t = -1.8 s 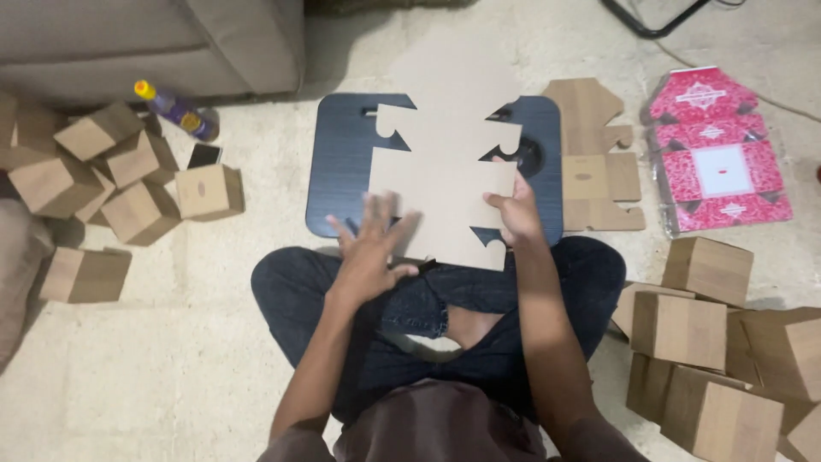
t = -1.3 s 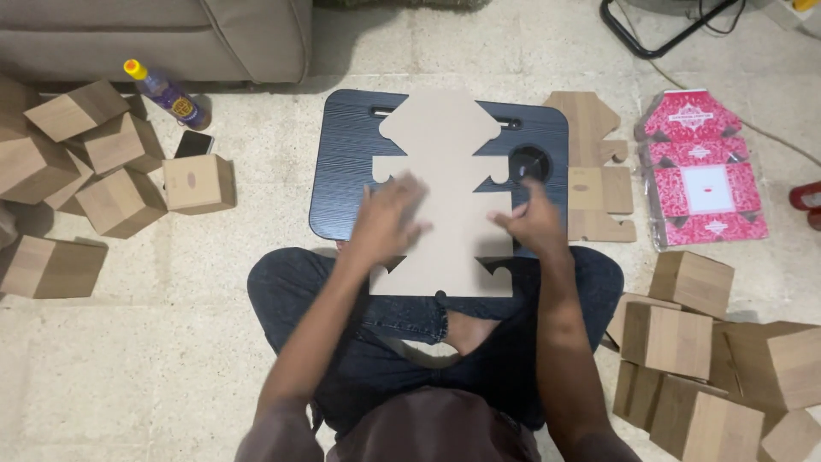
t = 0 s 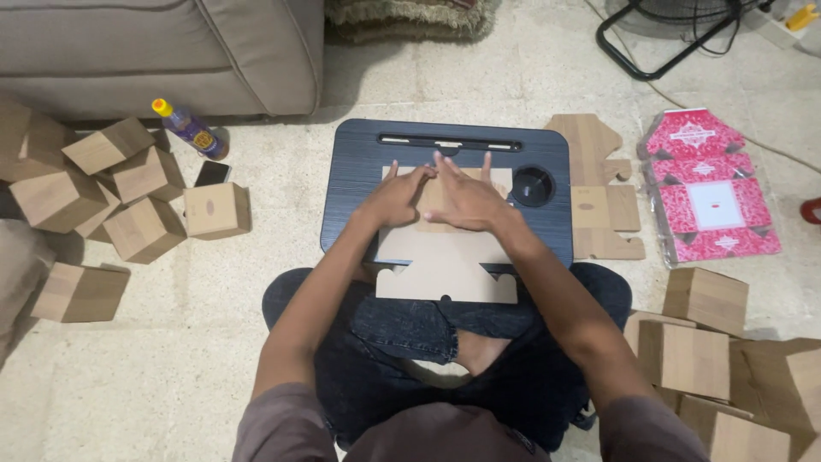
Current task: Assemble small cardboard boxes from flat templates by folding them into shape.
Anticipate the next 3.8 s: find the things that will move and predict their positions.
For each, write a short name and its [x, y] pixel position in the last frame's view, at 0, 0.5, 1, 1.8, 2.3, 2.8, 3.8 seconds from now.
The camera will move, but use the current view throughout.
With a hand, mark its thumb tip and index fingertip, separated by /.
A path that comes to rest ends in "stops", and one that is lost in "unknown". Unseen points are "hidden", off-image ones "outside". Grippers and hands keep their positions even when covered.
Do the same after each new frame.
brown wood-grain cardboard box template: [445, 218] [447, 226] [458, 198] [450, 235] [454, 234] [453, 234] [442, 191]
left hand: [416, 216]/[434, 175] [412, 210]/[434, 163] [405, 171]/[403, 147] [433, 217]/[441, 195] [401, 227]/[430, 189] [407, 204]/[413, 201] [413, 274]/[432, 264]
right hand: [420, 217]/[433, 158] [483, 213]/[469, 164] [486, 125]/[483, 128] [425, 234]/[436, 187] [479, 223]/[492, 183] [499, 210]/[496, 204] [465, 277]/[454, 265]

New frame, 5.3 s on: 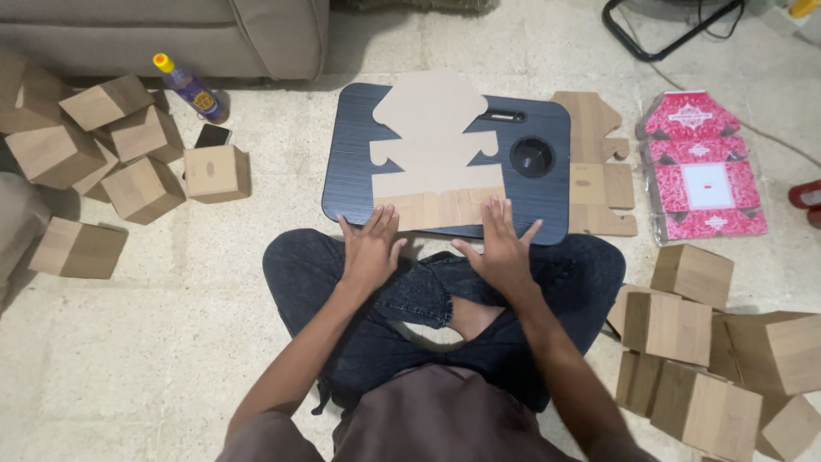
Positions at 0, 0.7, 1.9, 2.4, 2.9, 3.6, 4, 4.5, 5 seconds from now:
brown wood-grain cardboard box template: [436, 159] [408, 163] [413, 208] [410, 205] [399, 212] [435, 204] [428, 198] [435, 199] [433, 190]
left hand: [406, 241]/[399, 217] [432, 252]/[448, 233] [475, 184]/[476, 189] [458, 193]/[470, 192] [411, 187]/[415, 136] [442, 161]/[444, 156] [439, 210]/[446, 175] [426, 200]/[435, 174] [399, 179]/[397, 133]
right hand: [453, 245]/[484, 206] [483, 201]/[478, 188] [526, 182]/[503, 184] [529, 201]/[502, 183] [463, 179]/[472, 164] [468, 171]/[462, 164] [452, 215]/[445, 162] [470, 195]/[490, 153] [446, 159]/[460, 170]

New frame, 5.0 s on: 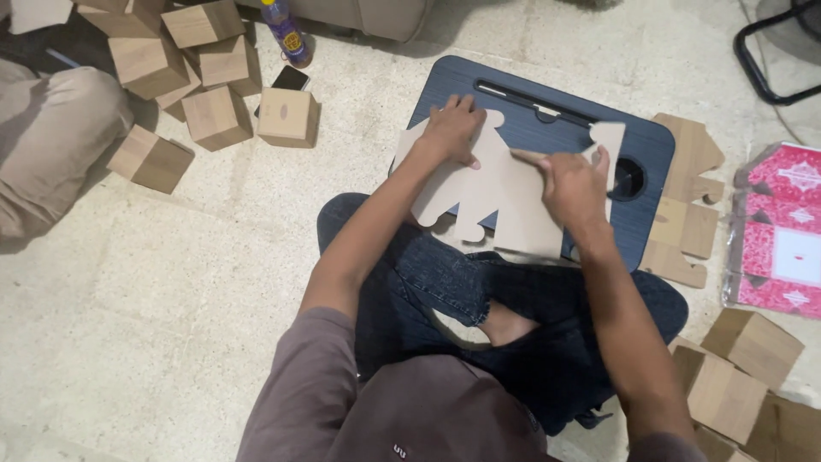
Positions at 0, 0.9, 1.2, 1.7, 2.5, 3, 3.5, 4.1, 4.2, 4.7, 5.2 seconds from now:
brown wood-grain cardboard box template: [505, 186] [521, 194] [517, 210] [516, 204] [522, 202] [521, 203] [535, 189] [540, 192] [535, 192] [498, 179] [484, 179]
left hand: [474, 166]/[484, 118] [501, 147]/[512, 136] [497, 174]/[500, 174] [485, 183]/[487, 185] [447, 175]/[438, 141] [439, 159]/[443, 155] [436, 180]/[449, 167] [420, 190]/[407, 194] [439, 213]/[419, 220] [462, 122]/[456, 118] [538, 148]/[543, 147]
right hand: [529, 157]/[540, 172] [516, 161]/[524, 117] [515, 175]/[506, 170] [519, 195]/[506, 163] [504, 153]/[508, 130] [477, 166]/[475, 165] [491, 177]/[478, 168] [482, 177]/[481, 138] [466, 169]/[470, 141] [566, 127]/[571, 132] [596, 195]/[621, 211]

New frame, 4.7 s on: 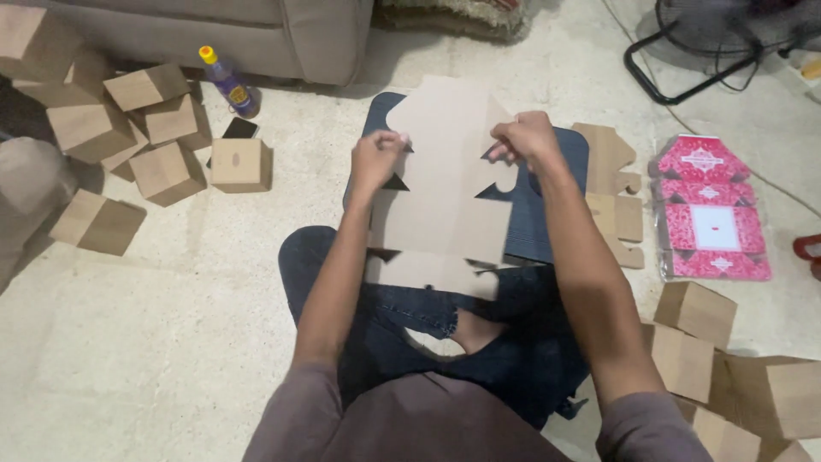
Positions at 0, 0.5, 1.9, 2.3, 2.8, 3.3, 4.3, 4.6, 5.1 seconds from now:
brown wood-grain cardboard box template: [445, 189] [435, 192] [429, 192] [438, 191] [435, 196] [433, 204] [431, 198] stops
left hand: [405, 141]/[399, 139] [478, 158]/[482, 157] [461, 180]/[470, 173] [456, 179]/[469, 142] [453, 171]/[473, 139] [448, 180]/[452, 179] [401, 162]/[408, 146] [404, 163]/[411, 138] [389, 179]/[392, 173]
right hand: [496, 134]/[500, 138] [533, 190]/[557, 203] [529, 203]/[521, 184] [461, 192]/[463, 193] [469, 181]/[475, 164] [478, 190]/[463, 179] [428, 172]/[440, 127] [426, 166]/[428, 161] [431, 167]/[416, 164]

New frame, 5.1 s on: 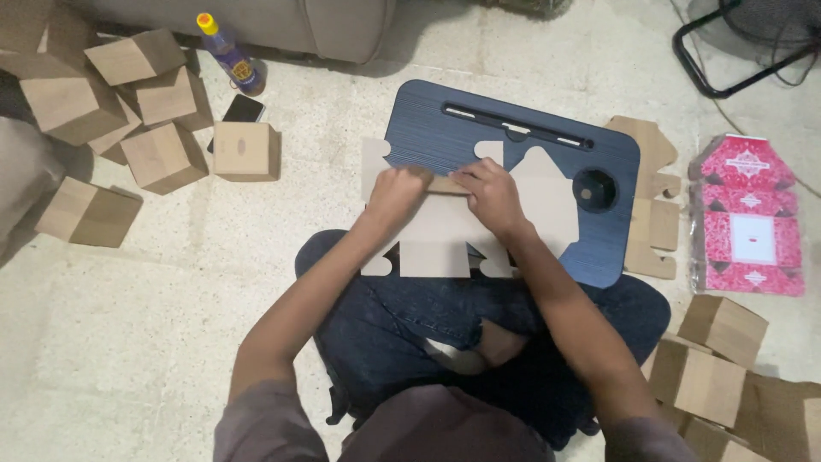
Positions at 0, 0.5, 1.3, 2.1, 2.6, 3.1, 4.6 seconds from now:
brown wood-grain cardboard box template: [462, 214] [463, 213] [489, 212] [528, 212] [526, 207] [536, 205] [488, 203]
left hand: [420, 190]/[424, 184] [399, 218]/[424, 186] [432, 163]/[446, 163] [439, 181]/[438, 135] [428, 181]/[428, 163] [426, 186]/[429, 187] [418, 267]/[411, 262]
right hand: [471, 183]/[453, 178] [474, 215]/[439, 181] [565, 196]/[577, 177] [463, 184]/[462, 162] [451, 177]/[448, 169] [462, 184]/[441, 182] [563, 291]/[569, 275]

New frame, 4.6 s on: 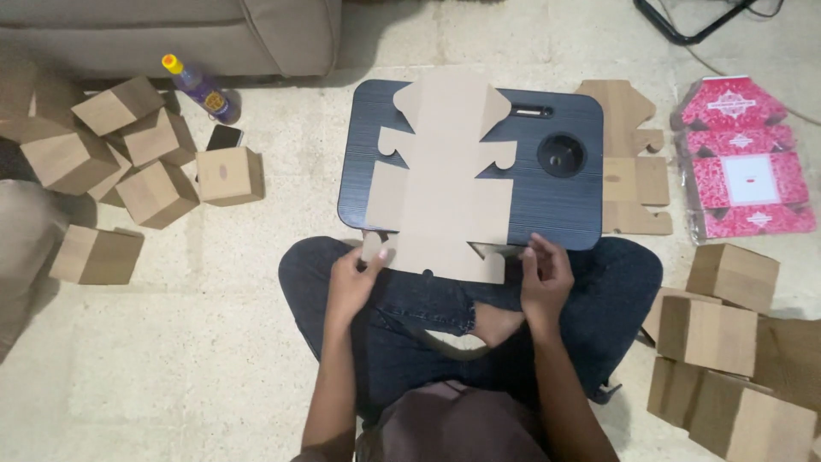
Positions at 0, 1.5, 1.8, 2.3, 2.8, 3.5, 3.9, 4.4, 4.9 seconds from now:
brown wood-grain cardboard box template: [444, 180] [463, 211] [444, 219] [440, 228] [448, 228] [455, 227] [462, 228] [440, 184] [398, 198]
left hand: [385, 251]/[381, 249] [379, 214]/[388, 229] [397, 204]/[391, 223] [404, 213]/[396, 209] [412, 207]/[422, 213] [427, 217]/[433, 216] [439, 223]/[444, 215] [432, 200]/[422, 186] [518, 295]/[536, 214]
right hand: [529, 252]/[532, 236] [489, 203]/[487, 206] [467, 199]/[466, 204] [458, 218]/[454, 226] [464, 215]/[462, 226] [464, 215]/[463, 223] [468, 211]/[466, 219] [446, 254]/[445, 189] [464, 262]/[496, 201]

